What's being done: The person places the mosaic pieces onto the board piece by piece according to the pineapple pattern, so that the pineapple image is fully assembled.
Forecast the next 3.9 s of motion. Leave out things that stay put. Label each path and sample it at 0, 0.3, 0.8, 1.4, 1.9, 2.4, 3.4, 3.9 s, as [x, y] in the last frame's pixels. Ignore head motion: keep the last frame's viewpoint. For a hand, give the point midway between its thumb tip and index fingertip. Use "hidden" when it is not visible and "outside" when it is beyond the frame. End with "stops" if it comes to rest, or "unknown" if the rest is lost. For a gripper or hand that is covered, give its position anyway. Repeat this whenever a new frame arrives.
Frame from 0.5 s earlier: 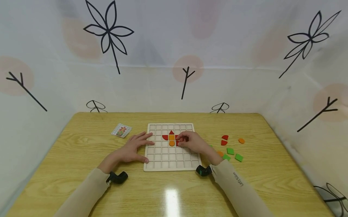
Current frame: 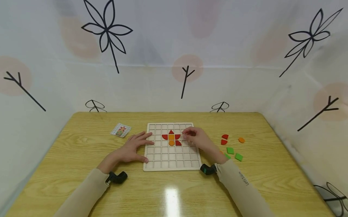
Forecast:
red quarter-circle tile: [225, 137] [225, 137] [225, 136] [224, 136] [220, 131] [194, 133] [165, 142] [165, 143]
right hand: [190, 136] [208, 129] [230, 134] [231, 136] [227, 132] [202, 134] [174, 141] [173, 142]

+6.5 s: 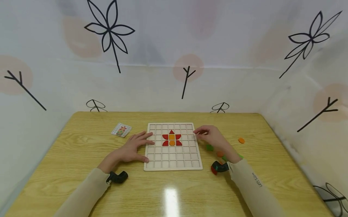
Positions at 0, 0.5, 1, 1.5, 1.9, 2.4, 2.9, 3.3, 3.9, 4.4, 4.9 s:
green square tile: [231, 151] [231, 151] [231, 151] [231, 151] [232, 149] [210, 147] [193, 148] [177, 150] [174, 149] stops
right hand: [202, 135] [228, 139] [238, 146] [238, 151] [238, 148] [216, 148] unknown

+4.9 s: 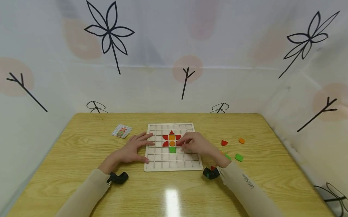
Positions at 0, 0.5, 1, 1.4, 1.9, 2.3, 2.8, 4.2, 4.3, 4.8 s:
orange round tile: [241, 141] [241, 141] [241, 141] [242, 141] [243, 142] [244, 140] [232, 140] [184, 149] [182, 150] [181, 150]
right hand: [187, 146] [222, 142] [247, 139] [248, 141] [249, 141] [249, 139] [239, 138] [190, 150] stops

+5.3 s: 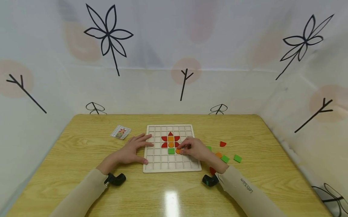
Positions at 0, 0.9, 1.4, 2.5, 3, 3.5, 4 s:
orange round tile: [219, 155] [219, 155] [219, 155] [218, 153] [219, 151] [215, 148] [197, 147]
right hand: [187, 152] [212, 145] [223, 152] [223, 153] [223, 152] [219, 148] [203, 149]

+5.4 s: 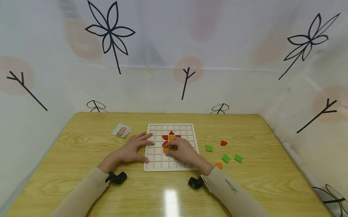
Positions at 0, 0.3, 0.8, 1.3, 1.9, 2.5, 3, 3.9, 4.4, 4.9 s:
orange round tile: [219, 166] [219, 166] [219, 166] [219, 166] [219, 166] [219, 165] [220, 164] [221, 160] [212, 155] [196, 154]
right hand: [171, 152] [172, 151] [172, 151] [183, 141] [216, 152] [224, 168] [224, 168] [226, 162] [219, 155] [202, 155]

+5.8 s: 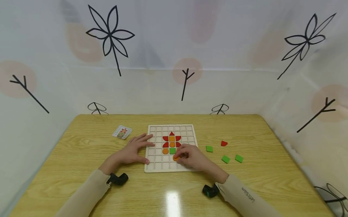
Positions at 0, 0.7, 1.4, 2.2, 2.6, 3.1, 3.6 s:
right hand: [183, 161] [181, 160] [181, 159] [213, 148] stops

